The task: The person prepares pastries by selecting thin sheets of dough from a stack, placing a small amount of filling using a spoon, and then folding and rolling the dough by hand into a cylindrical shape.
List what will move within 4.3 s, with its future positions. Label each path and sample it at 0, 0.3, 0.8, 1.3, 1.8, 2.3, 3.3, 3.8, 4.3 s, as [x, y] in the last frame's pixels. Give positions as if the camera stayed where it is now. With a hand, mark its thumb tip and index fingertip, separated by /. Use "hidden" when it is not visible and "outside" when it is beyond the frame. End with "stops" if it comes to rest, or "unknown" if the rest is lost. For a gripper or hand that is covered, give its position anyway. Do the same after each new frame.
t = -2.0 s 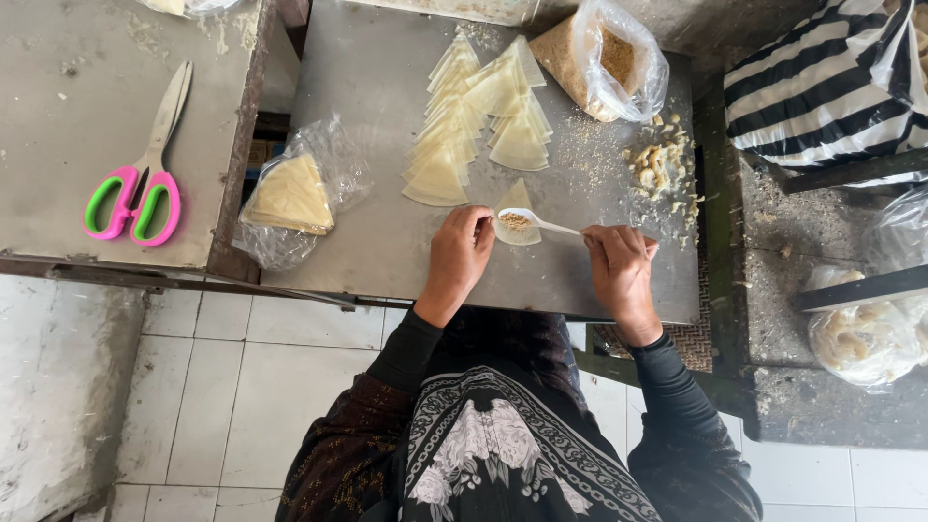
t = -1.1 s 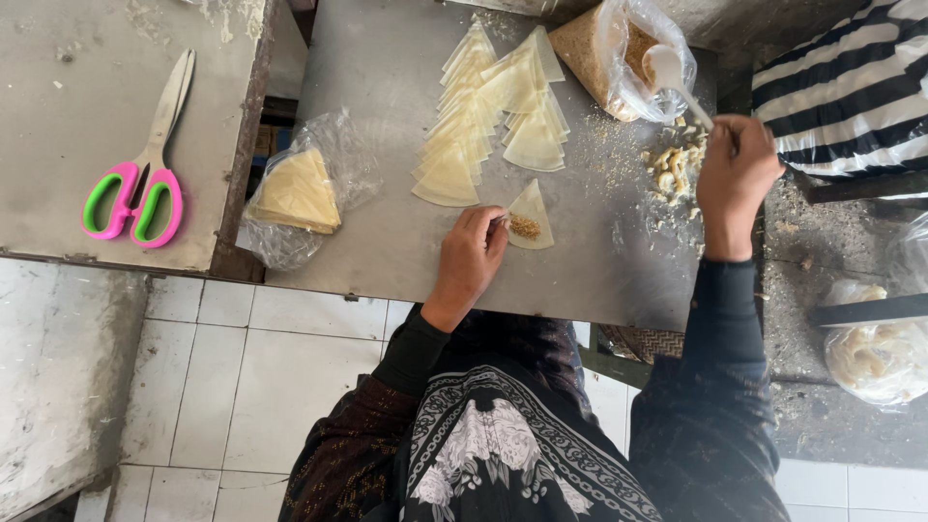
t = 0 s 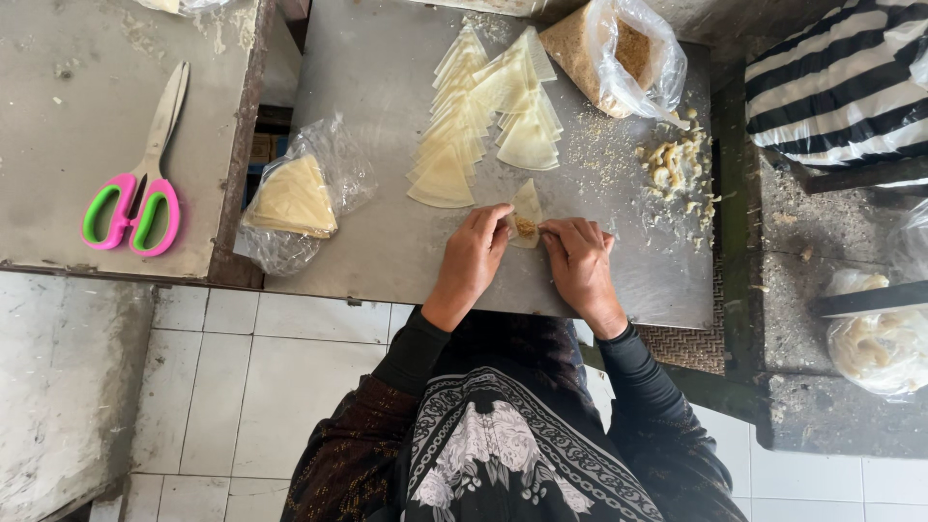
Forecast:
left hand: [507, 228]/[508, 205] [511, 229]/[513, 214] [511, 245]/[513, 226] [514, 237]/[511, 229] [510, 237]/[511, 232] [511, 235]/[508, 227] [510, 228]/[504, 223] [507, 216]/[502, 211] [508, 213]/[503, 209]
right hand: [547, 237]/[544, 226] [532, 237]/[534, 223] [527, 252]/[526, 231] [529, 246]/[525, 230] [531, 238]/[527, 228] [530, 246]/[524, 232] [526, 235]/[528, 221] [529, 227]/[526, 214] [533, 226]/[527, 214]

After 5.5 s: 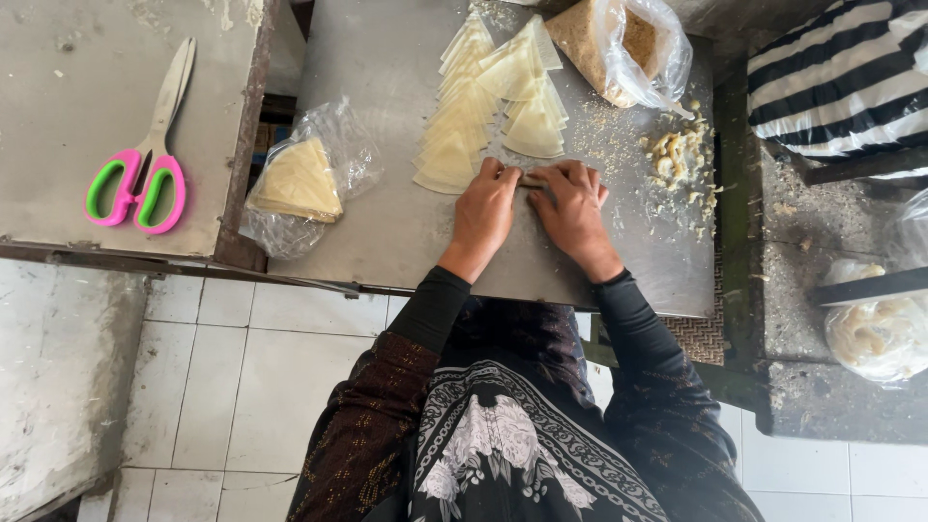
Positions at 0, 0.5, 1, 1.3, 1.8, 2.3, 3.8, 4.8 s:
white plastic spoon: [664, 100] [664, 100] [664, 100] [664, 100] [657, 92] [658, 104] [555, 214] [690, 77]
thin triangular dough sheet: [528, 181] [637, 161] hidden hidden hidden hidden hidden hidden
thin triangular dough sheet: [445, 171] [445, 171] [445, 171] [445, 171] [463, 171] [537, 193] [526, 206] [529, 209]
left hand: [511, 188]/[518, 173] [427, 193]/[412, 174] [422, 187]/[411, 180] [427, 187]/[414, 178] [443, 177]/[432, 172] [514, 186]/[507, 180] [502, 208]/[498, 196] [507, 206]/[503, 193]
right hand: [539, 195]/[534, 172] [642, 161]/[643, 154] outside [586, 147]/[595, 136] [665, 111]/[671, 101] [670, 114]/[668, 109] [598, 230]/[596, 226] [732, 104]/[727, 104]

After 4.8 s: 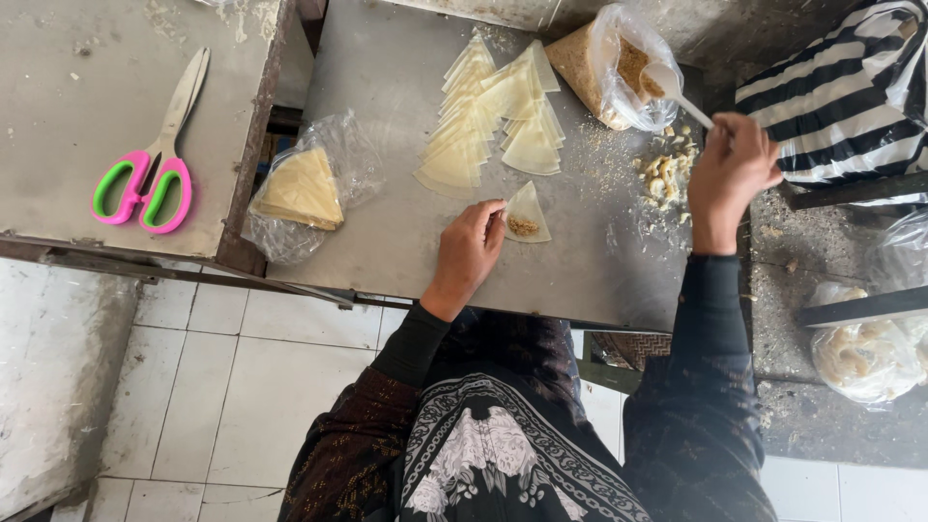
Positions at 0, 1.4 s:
white plastic spoon: [680, 97] [658, 125]
right hand: [720, 125]/[715, 124] [552, 233]/[548, 221]

